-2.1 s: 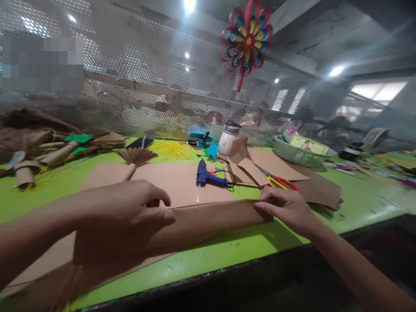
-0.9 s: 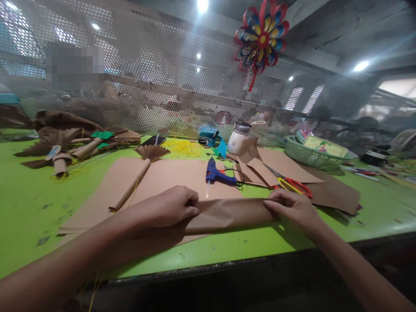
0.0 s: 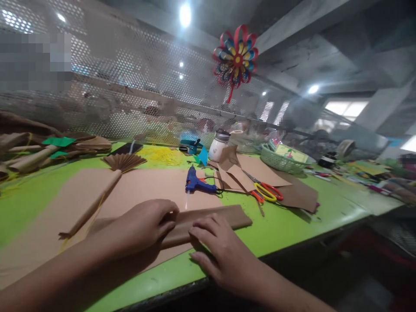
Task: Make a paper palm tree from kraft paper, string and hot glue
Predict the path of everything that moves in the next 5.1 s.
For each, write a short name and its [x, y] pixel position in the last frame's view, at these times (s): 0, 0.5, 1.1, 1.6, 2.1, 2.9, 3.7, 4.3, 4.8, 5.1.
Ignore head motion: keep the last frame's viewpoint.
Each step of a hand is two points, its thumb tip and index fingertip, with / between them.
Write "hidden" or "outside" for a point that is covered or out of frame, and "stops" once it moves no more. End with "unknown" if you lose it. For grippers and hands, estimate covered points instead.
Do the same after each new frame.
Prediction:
long folded kraft paper strip: [182, 228] [182, 232] [270, 149] [253, 170] stops
small kraft paper square: hidden hidden hidden hidden [217, 166] [173, 188] [166, 209] [170, 211] [170, 213] [168, 220]
left hand: [173, 220]/[174, 226] [173, 224]/[177, 229] [150, 185]/[158, 177] [166, 214]/[179, 203] [165, 217]/[177, 219] [164, 182]/[167, 190] [165, 188]/[158, 196] [170, 194]/[167, 195] [164, 191]/[167, 195] [173, 198]/[167, 208]
right hand: [195, 257]/[189, 239] [200, 247]/[186, 237] [281, 154]/[281, 150] [235, 162]/[234, 161] [211, 161]/[212, 157] [180, 177]/[186, 186] [178, 190]/[180, 196] [176, 195]/[178, 193] [179, 198]/[180, 193] [175, 203]/[176, 200]

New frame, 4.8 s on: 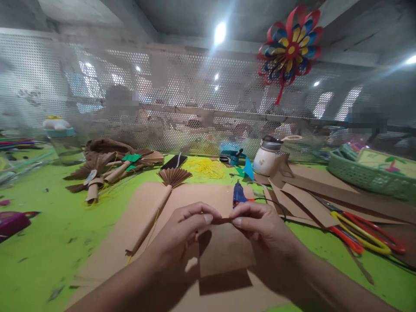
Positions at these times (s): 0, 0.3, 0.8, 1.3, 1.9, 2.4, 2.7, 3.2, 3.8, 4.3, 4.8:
small kraft paper square: [226, 247] [224, 255] [222, 251] [225, 254] [226, 254] [228, 256] [227, 251] [228, 252] [230, 244] [229, 241] [230, 236]
left hand: [217, 216]/[220, 221] [227, 225]/[221, 237] [228, 224]/[220, 234] [226, 227]/[222, 238] [226, 227]/[221, 240] [230, 226]/[221, 241] [221, 227]/[219, 241] [228, 227]/[220, 238] [224, 221]/[217, 234] [223, 223]/[215, 232] [219, 221]/[217, 225]
right hand: [233, 226]/[234, 219] [229, 231]/[229, 227] [234, 236]/[225, 216] [226, 227]/[230, 230] [225, 226]/[229, 229] [228, 226]/[235, 229] [227, 223]/[233, 226] [228, 226]/[233, 230] [233, 212]/[237, 222] [231, 212]/[238, 221] [235, 207]/[236, 219]

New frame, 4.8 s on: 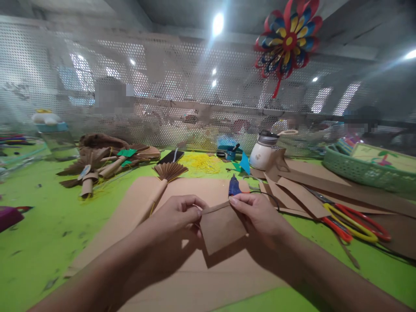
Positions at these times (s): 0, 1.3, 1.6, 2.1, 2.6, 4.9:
small kraft paper square: [223, 228] [239, 248] [241, 245] [240, 242] [238, 243] [234, 241]
left hand: [212, 214]/[210, 217] [222, 260]/[228, 272] [229, 260]/[231, 269] [230, 259]/[231, 272] [227, 256]/[222, 269] [215, 280]/[236, 274]
right hand: [228, 199]/[230, 212] [251, 266]/[253, 282] [247, 265]/[245, 276] [249, 260]/[249, 270] [252, 255]/[259, 268] [254, 265]/[246, 270]

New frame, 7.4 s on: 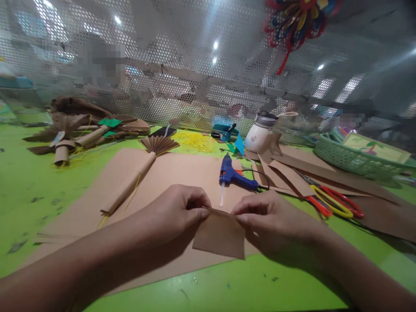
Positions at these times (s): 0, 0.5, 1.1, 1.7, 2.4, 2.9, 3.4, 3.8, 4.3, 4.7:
small kraft paper square: [220, 233] [227, 247] [226, 248] [228, 248] [225, 244] [221, 240] [225, 244] [227, 244] [229, 238] [229, 241]
left hand: [206, 215]/[210, 221] [218, 222]/[218, 231] [221, 223]/[216, 236] [208, 234]/[212, 247] [209, 221]/[218, 229] [219, 223]/[215, 238] [227, 230]/[223, 246] [225, 229]/[212, 247] [218, 221]/[208, 238] [223, 228]/[211, 247]
right hand: [240, 221]/[235, 228] [235, 227]/[233, 233] [231, 227]/[233, 235] [244, 233]/[245, 241] [245, 235]/[250, 248] [244, 229]/[232, 226] [239, 230]/[234, 236] [241, 228]/[239, 237] [241, 221]/[245, 232] [239, 223]/[244, 235]

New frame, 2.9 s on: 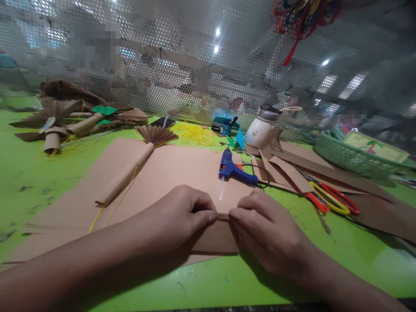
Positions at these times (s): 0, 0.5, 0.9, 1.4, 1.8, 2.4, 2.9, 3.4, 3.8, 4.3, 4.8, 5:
small kraft paper square: [218, 234] [223, 238] [225, 238] [227, 232] [227, 235] [227, 236] [226, 242] [229, 236] [227, 223] [226, 215] [227, 211] [226, 212]
left hand: [217, 217]/[212, 231] [225, 225]/[220, 240] [223, 223]/[210, 241] [217, 215]/[206, 231] [221, 222]/[209, 240] [222, 227]/[209, 244] [227, 223]/[212, 246] [220, 217]/[204, 241] [218, 210]/[209, 231] [216, 205]/[205, 221] [209, 213]/[209, 229] [211, 225]/[212, 235]
right hand: [242, 224]/[231, 220] [237, 224]/[232, 230] [240, 223]/[238, 231] [240, 216]/[244, 226] [238, 218]/[243, 229] [240, 220]/[244, 230] [234, 226]/[235, 234] [240, 219]/[249, 230] [243, 215]/[249, 222] [244, 210]/[243, 212] [245, 216]/[240, 223] [239, 224]/[242, 238]

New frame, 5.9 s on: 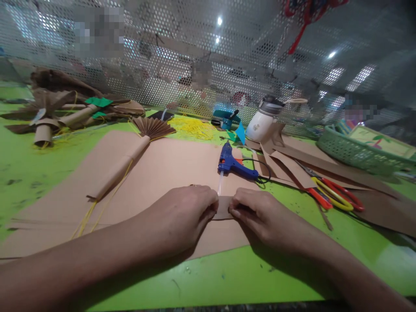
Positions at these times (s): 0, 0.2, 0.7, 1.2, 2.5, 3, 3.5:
small kraft paper square: [224, 208] [222, 208] [222, 208] [224, 207] [221, 209] [223, 210] [218, 237]
left hand: [210, 209]/[206, 221] [209, 209]/[207, 220] [208, 211]/[208, 220] [218, 215]/[218, 226] unknown
right hand: [236, 212]/[239, 221] [235, 210]/[238, 218] [233, 212]/[236, 216] [236, 214]/[233, 218] [250, 223]/[242, 230] [234, 216]/[236, 231] [234, 219]/[237, 229]

